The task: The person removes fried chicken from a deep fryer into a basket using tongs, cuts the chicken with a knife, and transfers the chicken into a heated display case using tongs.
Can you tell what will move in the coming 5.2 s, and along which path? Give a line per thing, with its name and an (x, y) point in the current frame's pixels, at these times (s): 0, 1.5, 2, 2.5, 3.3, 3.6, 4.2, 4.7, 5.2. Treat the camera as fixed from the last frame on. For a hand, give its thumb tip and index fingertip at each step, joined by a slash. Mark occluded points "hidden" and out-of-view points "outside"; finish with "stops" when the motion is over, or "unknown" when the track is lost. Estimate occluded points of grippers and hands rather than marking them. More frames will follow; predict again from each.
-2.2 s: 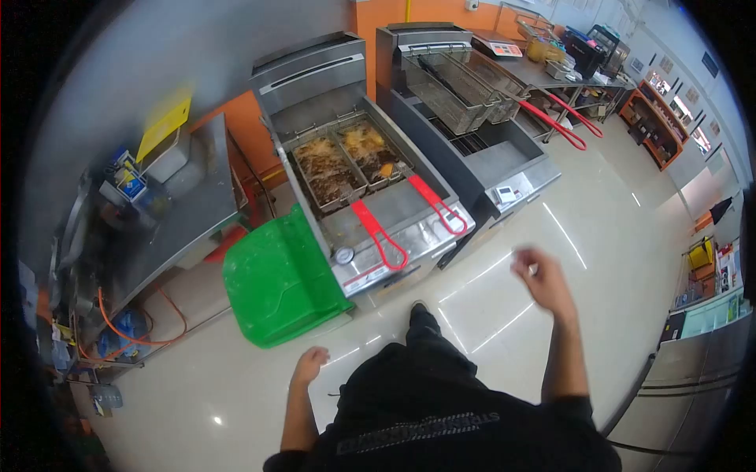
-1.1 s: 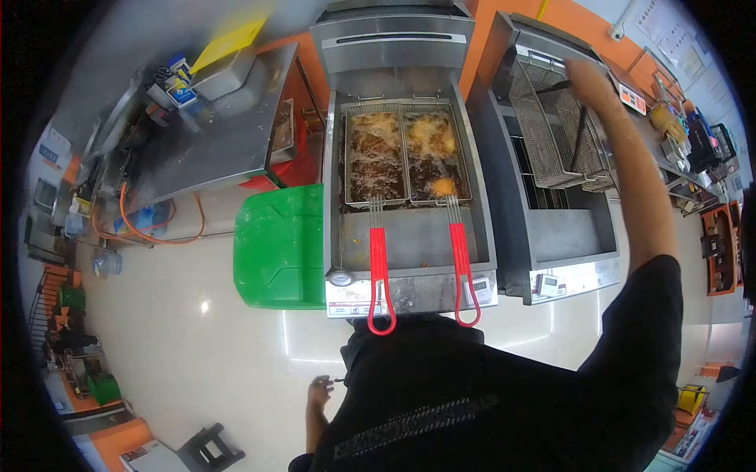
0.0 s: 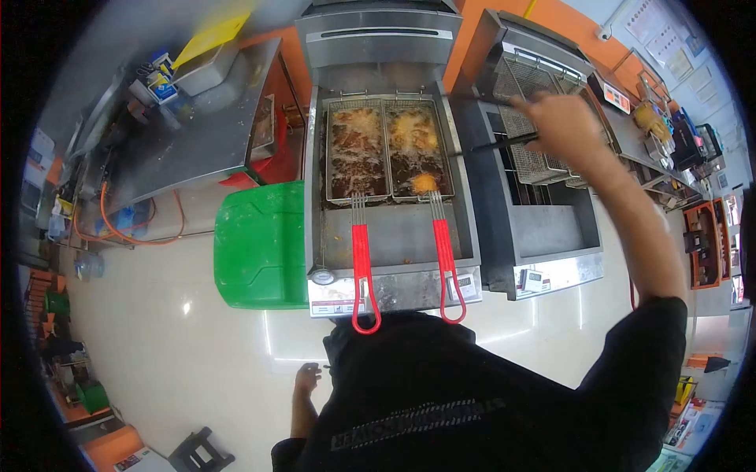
black tongs: (502, 122) (449, 157) (453, 158) (464, 159) (482, 166) (479, 166) (468, 174) (452, 179) (462, 163)
fried chicken piece: (423, 183) (420, 166) (414, 163) (416, 158) (421, 143) (416, 143) (411, 156) (410, 178) (416, 157)
right hand: (537, 146)/(520, 100) (476, 171)/(475, 151) (483, 166)/(493, 153) (498, 174)/(503, 169) (508, 193)/(507, 194) (506, 196)/(503, 197) (494, 194)/(494, 202) (467, 187)/(491, 204) (478, 182)/(495, 177)

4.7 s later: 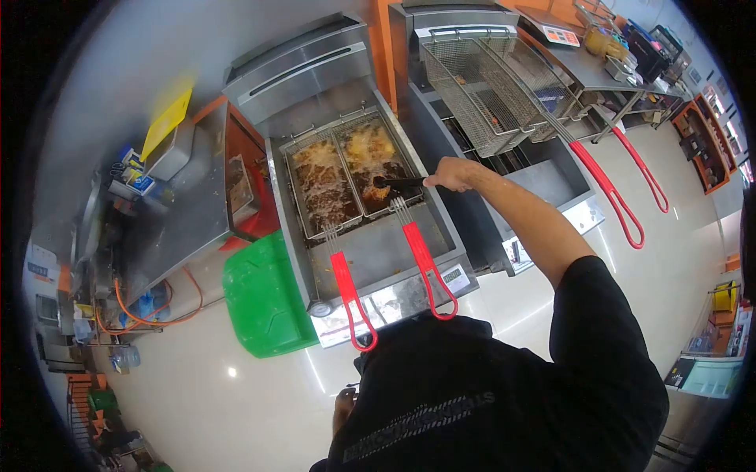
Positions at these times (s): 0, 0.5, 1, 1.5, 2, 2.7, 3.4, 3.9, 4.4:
black tongs: (404, 183) (404, 165) (421, 163) (433, 165) (426, 162) (412, 147) (423, 123) (515, 49) (517, 51)
fried chicken piece: (376, 192) (373, 172) (385, 159) (392, 163) (395, 163) (378, 150) (365, 122) (456, 38) (468, 108)
right hand: (424, 184)/(454, 191) (428, 176)/(446, 165) (452, 181)/(459, 162) (464, 181)/(468, 160) (462, 177)/(459, 149) (456, 162)/(454, 136) (462, 140)/(462, 114) (554, 73)/(560, 52) (558, 67)/(537, 33)

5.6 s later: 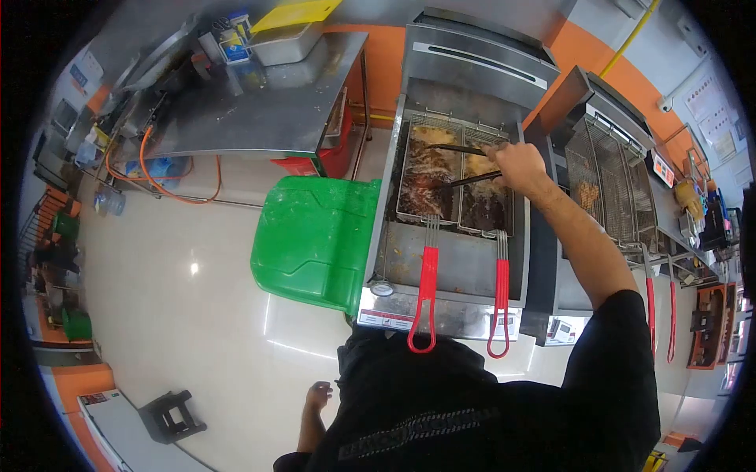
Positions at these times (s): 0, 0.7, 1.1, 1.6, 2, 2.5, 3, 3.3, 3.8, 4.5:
black tongs: (470, 164) (447, 188) (463, 189) (467, 190) (474, 190) (491, 195) (508, 199) (523, 198) (548, 192) (562, 194)
fried chicken piece: hidden hidden (421, 193) (422, 191) (426, 187) (437, 181) (447, 173) (462, 167) (483, 152) (496, 150)
left hand: (327, 385)/(329, 384) (327, 387)/(329, 386) (329, 384)/(330, 384) (328, 382)/(329, 383) (329, 384)/(331, 382) (331, 379)/(332, 379) (335, 378)/(334, 377) (338, 377)/(336, 373) stops
right hand: (500, 183)/(493, 151) (478, 203)/(473, 177) (492, 206)/(494, 181) (496, 208)/(499, 181) (503, 210)/(512, 186) (517, 218)/(524, 191) (532, 227)/(539, 199) (548, 230)/(555, 203) (572, 228)/(580, 200) (584, 233)/(593, 205)

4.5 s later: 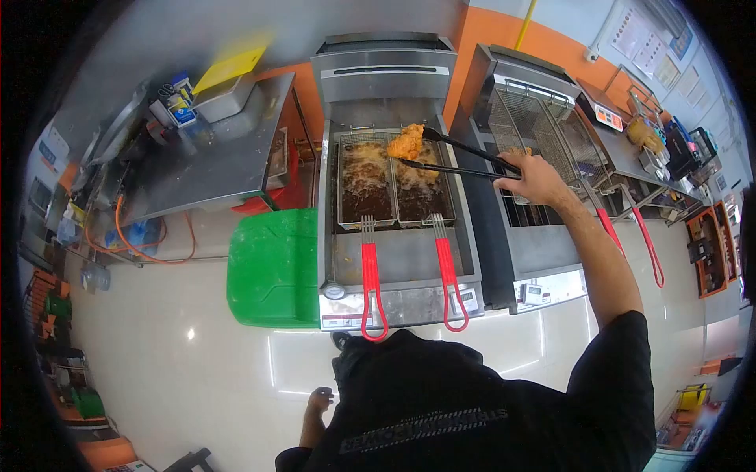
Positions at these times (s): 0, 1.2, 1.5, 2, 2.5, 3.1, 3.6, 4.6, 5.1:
black tongs: (468, 158) (490, 149) (502, 145) (526, 136) (581, 156) (524, 104) (370, 168) (376, 185) (378, 197)
fried chicken piece: (406, 143) (422, 132) (434, 126) (458, 111) (540, 148) (536, 167) stops
left hand: (332, 388)/(331, 388) (331, 388)/(332, 386) (331, 386)/(331, 382) (331, 385)/(331, 380) (332, 385)/(334, 382) (332, 393)/(333, 390) (323, 405)/(324, 402) stops
right hand: (500, 185)/(505, 158) (521, 176)/(523, 148) (534, 173)/(536, 144) (560, 167)/(562, 140) (611, 179)/(611, 156) (561, 124)/(553, 87) (392, 175)/(390, 156) (404, 194)/(406, 170) (405, 200)/(408, 181)

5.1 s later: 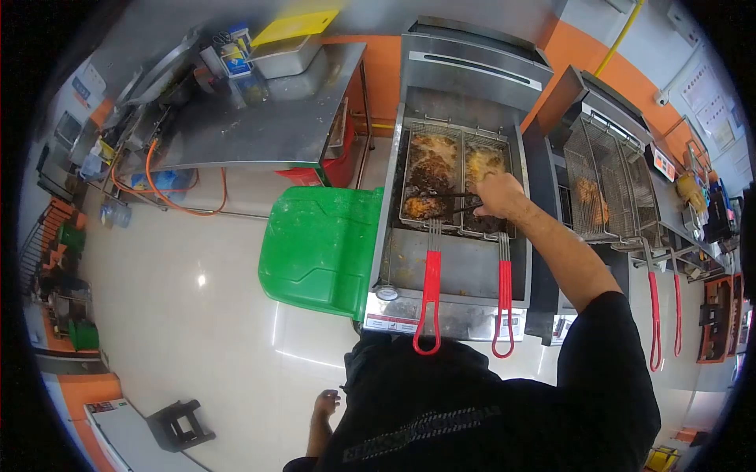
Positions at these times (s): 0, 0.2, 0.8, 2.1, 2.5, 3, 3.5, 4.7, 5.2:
black tongs: (454, 203) (459, 202) (491, 183) (512, 195) (512, 186) (520, 180) (516, 190) (636, 191) (621, 157)
fried chicken piece: (421, 208) (420, 205) (439, 165) (462, 175) (463, 161) (466, 149) (459, 159) (605, 168) (588, 162)
small black stick-like item: (341, 388) (343, 385) (348, 377) (342, 363) (352, 366) (354, 366) (353, 362) (355, 362) (351, 370)
left hand: (337, 391)/(337, 390) (337, 388)/(338, 388) (342, 382)/(342, 380) (348, 371)/(345, 369) (350, 383)/(347, 376) (352, 378)/(350, 375) (351, 378)/(348, 371) (352, 368)/(353, 368) (347, 383)/(346, 382)
right hand: (481, 214)/(487, 195) (485, 216)/(491, 195) (513, 202)/(528, 192) (527, 222)/(535, 208) (535, 216)/(546, 203) (542, 212)/(551, 195) (537, 220)/(547, 206) (647, 216)/(656, 201) (628, 183)/(639, 158)

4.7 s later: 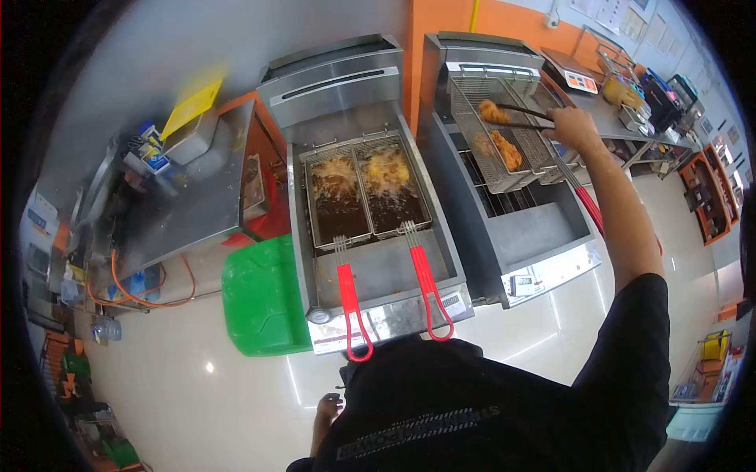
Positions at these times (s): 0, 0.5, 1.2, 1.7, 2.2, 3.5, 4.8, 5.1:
black tongs: (526, 117) (471, 93) (391, 173) (407, 183) (401, 176) (389, 170) (398, 170) (386, 165)
fried chicken piece: (491, 112) (473, 115) stops
pale battered chicken piece: hidden (382, 173) (382, 173) (382, 173) (376, 180) (365, 168) (386, 196) (392, 200)
small black stick-like item: (339, 388) (339, 397) (342, 414) stops
left hand: (337, 394)/(339, 394) (339, 409)/(340, 409) (348, 430)/(347, 428) (337, 416)/(337, 416) (342, 420)/(342, 420) (343, 430)/(344, 429) (341, 423)/(341, 424) (326, 412)/(329, 411)
right hand: (549, 135)/(554, 115) (491, 113)/(493, 82) (408, 186)/(414, 162) (423, 187)/(426, 171) (426, 183)/(433, 174) (406, 179)/(409, 158) (423, 167)/(421, 140) (407, 168)/(405, 145)

